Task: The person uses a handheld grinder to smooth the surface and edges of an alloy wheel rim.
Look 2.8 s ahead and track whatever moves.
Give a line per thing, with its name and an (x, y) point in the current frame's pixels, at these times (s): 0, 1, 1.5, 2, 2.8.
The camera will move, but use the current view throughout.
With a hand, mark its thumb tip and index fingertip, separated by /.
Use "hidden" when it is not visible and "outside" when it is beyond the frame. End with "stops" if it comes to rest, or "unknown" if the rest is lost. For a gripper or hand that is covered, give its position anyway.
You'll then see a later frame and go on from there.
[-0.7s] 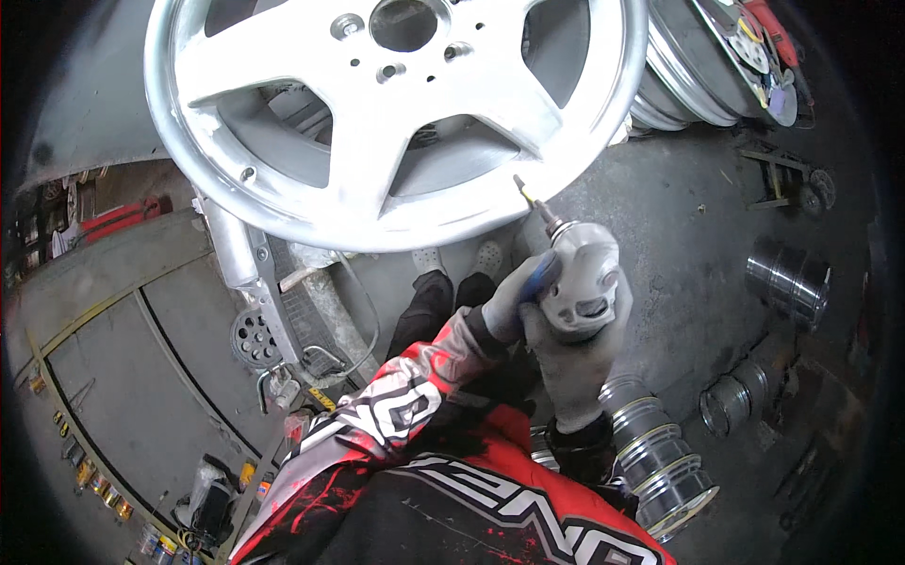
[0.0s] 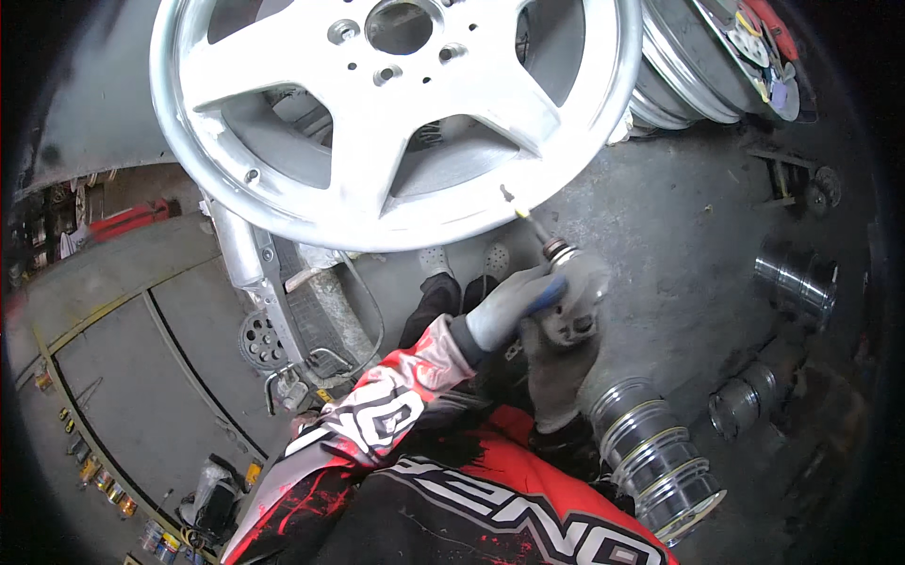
handheld grinder with gray head and green body: (574, 297) (523, 309) (544, 309) (548, 306) (489, 319)
left hand: (558, 278)/(574, 283) (502, 291)/(530, 285) (530, 294)/(547, 283) (536, 284)/(555, 283) (475, 312)/(499, 291)
right hand: (521, 322)/(583, 282) (477, 342)/(534, 295) (487, 329)/(548, 292) (499, 323)/(558, 293) (439, 353)/(501, 303)

